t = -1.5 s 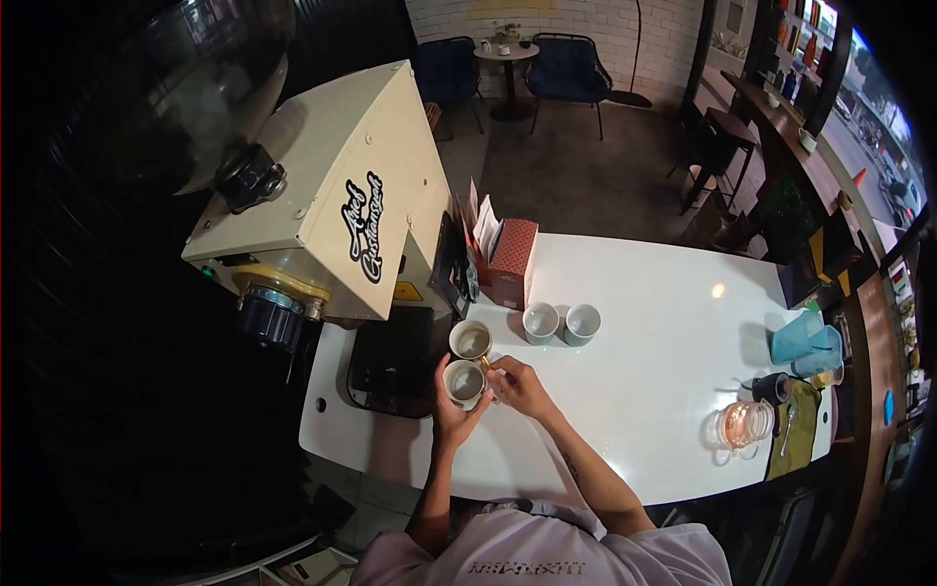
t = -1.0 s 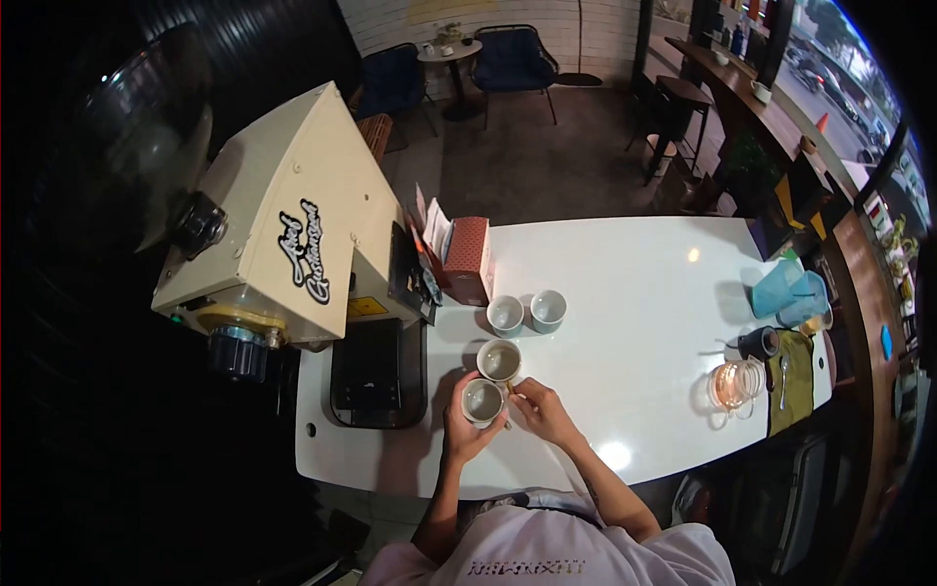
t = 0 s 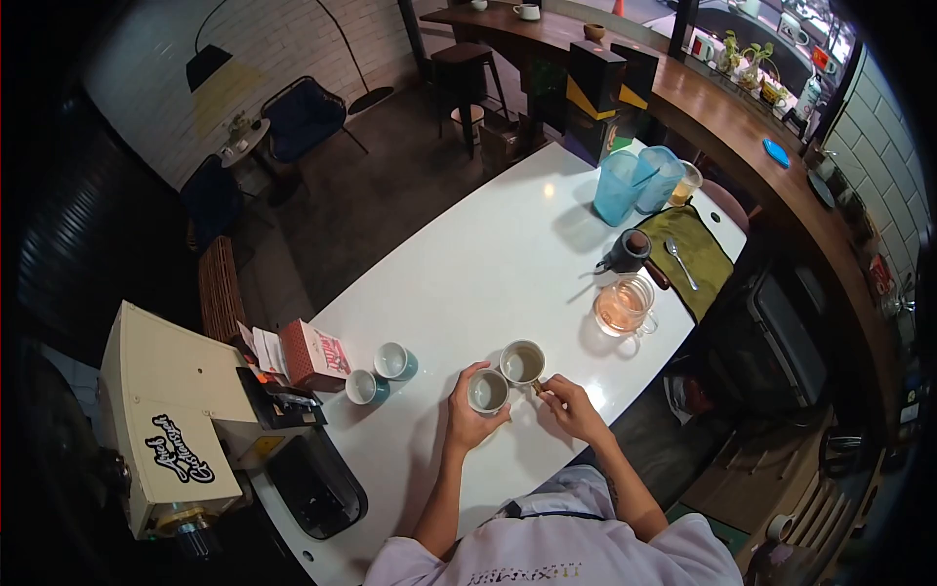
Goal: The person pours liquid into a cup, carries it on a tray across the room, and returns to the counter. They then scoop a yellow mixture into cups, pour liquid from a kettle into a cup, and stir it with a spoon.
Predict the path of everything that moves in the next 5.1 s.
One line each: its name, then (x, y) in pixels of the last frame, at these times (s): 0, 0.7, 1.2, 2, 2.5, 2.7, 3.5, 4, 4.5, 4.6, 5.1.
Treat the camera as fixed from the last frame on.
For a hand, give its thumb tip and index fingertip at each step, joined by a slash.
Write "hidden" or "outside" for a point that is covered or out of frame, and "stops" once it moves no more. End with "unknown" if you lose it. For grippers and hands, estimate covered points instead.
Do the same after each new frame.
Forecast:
cream mug with gold handle: (521, 363) (524, 359) (526, 360) (546, 344) (549, 352) stops
blue translucent plastic container: (616, 188) (616, 188) (616, 188) (616, 188) (616, 188) (616, 188) (621, 203) (615, 210) (609, 193) stops
large long metal spoon: hidden hidden hidden hidden hidden hidden (637, 189) (673, 212) (742, 250) (756, 250) (768, 215)
left hand: (510, 406)/(487, 365) (520, 401)/(486, 352) (548, 381)/(516, 331) (575, 350)/(544, 311) (645, 216)/(620, 173) (651, 199)/(615, 142) (634, 217)/(618, 170) (631, 229)/(613, 180) (629, 210)/(593, 164) (627, 203)/(592, 157) (709, 172)/(695, 135)
right hand: (542, 393)/(541, 392) (551, 388)/(549, 382) (614, 348)/(612, 344) (682, 289)/(681, 293) (686, 224)/(683, 224) (671, 196)/(674, 187) (655, 200)/(651, 193) (687, 235)/(686, 220) (769, 278)/(758, 268) (782, 279)/(772, 269) (796, 231)/(784, 226)

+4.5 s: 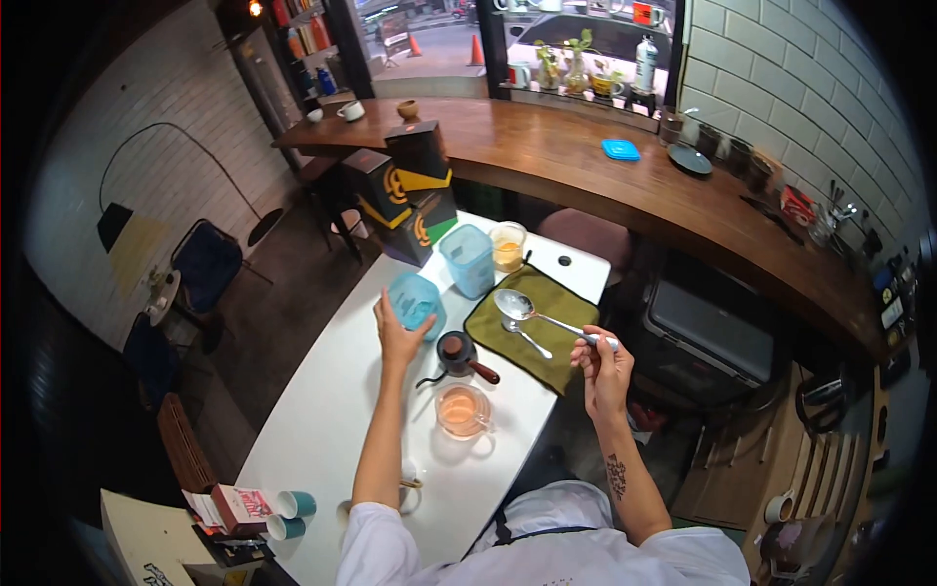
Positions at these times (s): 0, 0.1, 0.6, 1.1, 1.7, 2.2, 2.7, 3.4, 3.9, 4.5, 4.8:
large long metal spoon: (553, 319) (577, 309) (604, 243) (610, 221) (592, 208) (429, 366) (326, 536) (327, 546) (328, 544) (331, 541) (334, 535)
clear plastic cup of yellow mixture: (507, 246) (507, 246) (507, 246) (511, 245) (479, 185) (298, 497) (320, 576) (338, 552) stops
left hand: (434, 318)/(384, 288) (433, 309)/(386, 278) (506, 238)/(482, 202) (512, 267)/(504, 226) (494, 205)/(442, 155) (283, 534)/(242, 490) (349, 572)/(294, 563) (360, 542)/(316, 546) stops
right hand: (601, 335)/(585, 328) (624, 326)/(608, 319) (648, 242)/(632, 244) (653, 219)/(637, 222) (647, 193)/(631, 198) (467, 290)/(458, 313) (332, 491)/(341, 506) (341, 554)/(337, 548) (339, 547)/(337, 545) (341, 539)/(341, 538) (346, 526)/(347, 528)

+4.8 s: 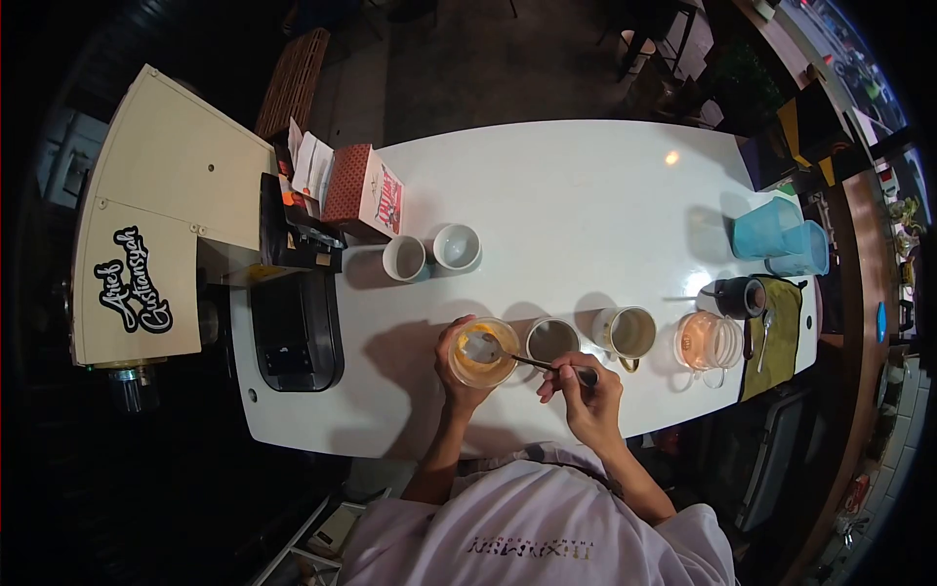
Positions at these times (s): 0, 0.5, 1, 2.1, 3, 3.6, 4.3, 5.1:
large long metal spoon: (523, 359) (526, 362) (524, 367) (523, 366) (521, 368) (613, 367) (612, 369) (523, 383)
right hand: (560, 367)/(552, 366) (552, 369)/(546, 368) (552, 371)/(541, 372) (553, 365)/(539, 365) (560, 366)/(544, 367) (675, 381)/(653, 373) (649, 407)/(641, 400) (525, 418)/(533, 402)

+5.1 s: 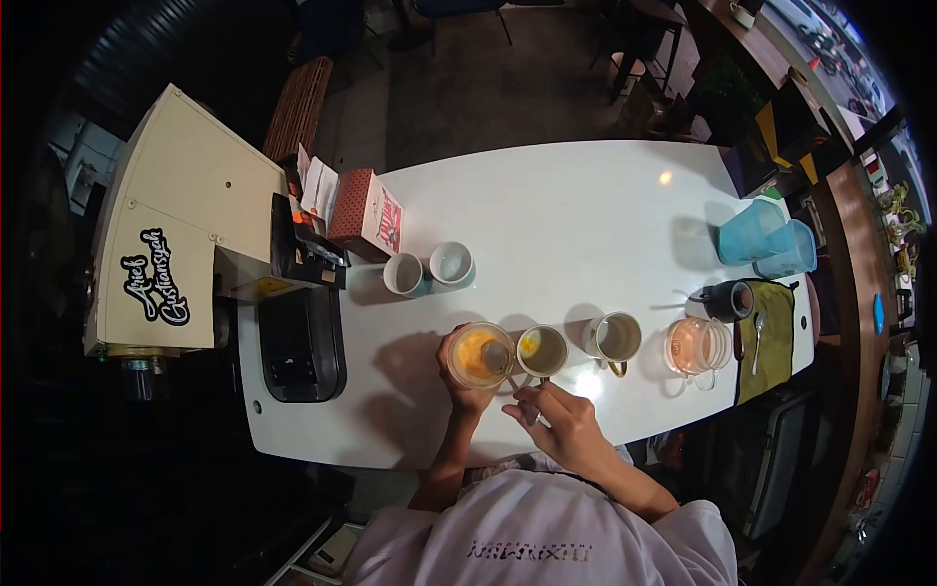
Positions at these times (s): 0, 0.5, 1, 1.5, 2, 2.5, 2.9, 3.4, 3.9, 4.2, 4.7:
large long metal spoon: (511, 381) (507, 373) (514, 372) (524, 373) (535, 375) (672, 367) (684, 370) (677, 365) (672, 355) (617, 360) (519, 382)
right hand: (513, 415)/(520, 399) (508, 400)/(516, 384) (526, 387)/(529, 383) (553, 382)/(543, 381) (566, 377)/(553, 377) (724, 392)/(709, 384) (717, 397)/(704, 389) (704, 398)/(694, 390) (714, 386)/(700, 378) (667, 379)/(651, 378) (521, 415)/(527, 400)

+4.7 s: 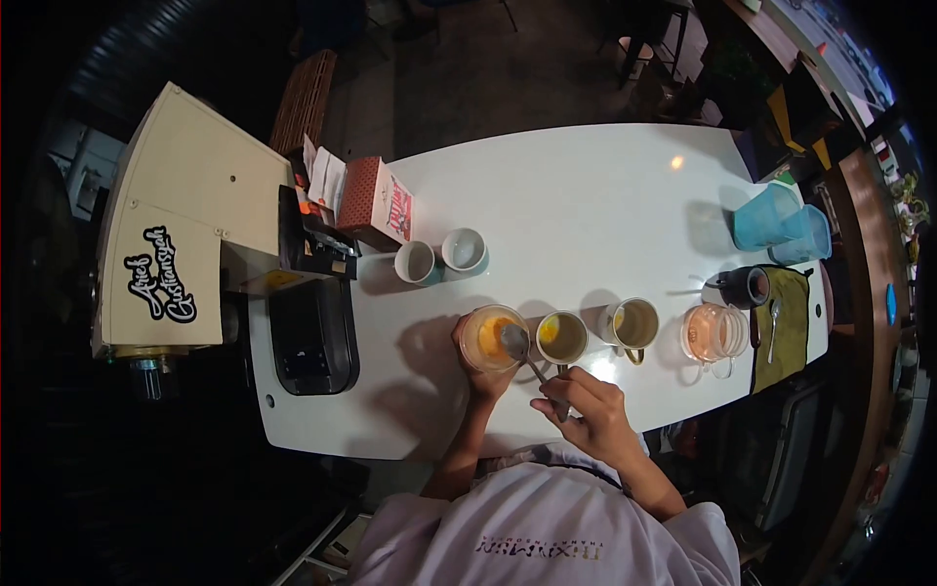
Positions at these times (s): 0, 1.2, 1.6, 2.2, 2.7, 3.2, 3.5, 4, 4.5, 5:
large long metal spoon: (536, 371) (512, 361) (516, 358) (521, 355) (527, 356) (532, 358) (535, 359) (543, 361) (587, 365) (569, 366)
right hand: (538, 405)/(544, 390) (512, 387)/(520, 378) (523, 379)/(529, 376) (542, 370)/(541, 370) (556, 370)/(549, 368) (560, 371)/(551, 368) (563, 370)/(554, 367) (577, 367)/(562, 366) (638, 376)/(621, 372) (609, 378)/(593, 374)

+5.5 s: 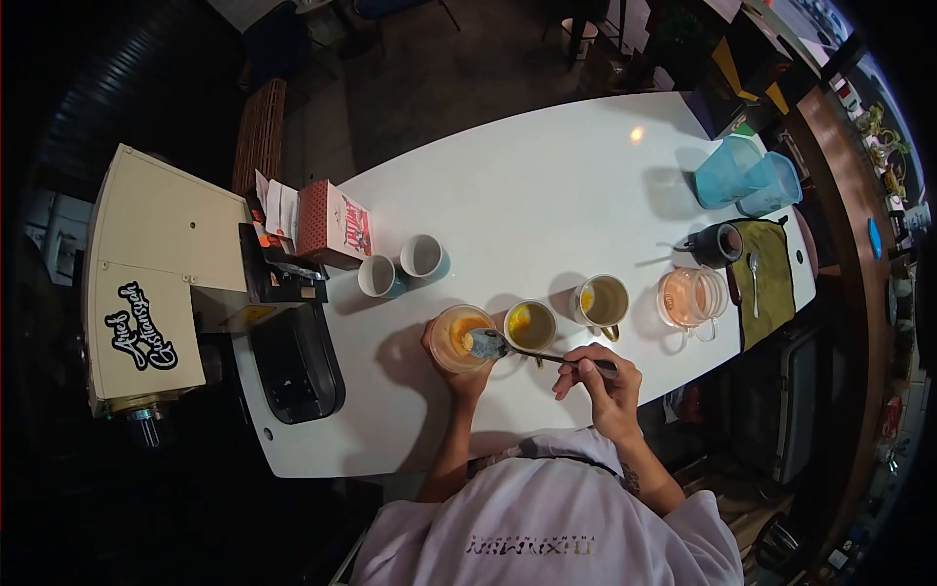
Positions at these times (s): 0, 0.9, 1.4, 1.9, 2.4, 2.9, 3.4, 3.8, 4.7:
large long metal spoon: (537, 355) (613, 332) (612, 333) (676, 314) (673, 318) (626, 323) (500, 352) (487, 355) (486, 348)
right hand: (583, 360)/(564, 358) (666, 348)/(648, 343) (661, 350)/(645, 345) (729, 340)/(714, 330) (715, 353)/(703, 347) (687, 339)/(673, 336) (513, 375)/(518, 366) (499, 387)/(496, 373) (499, 369)/(498, 355)

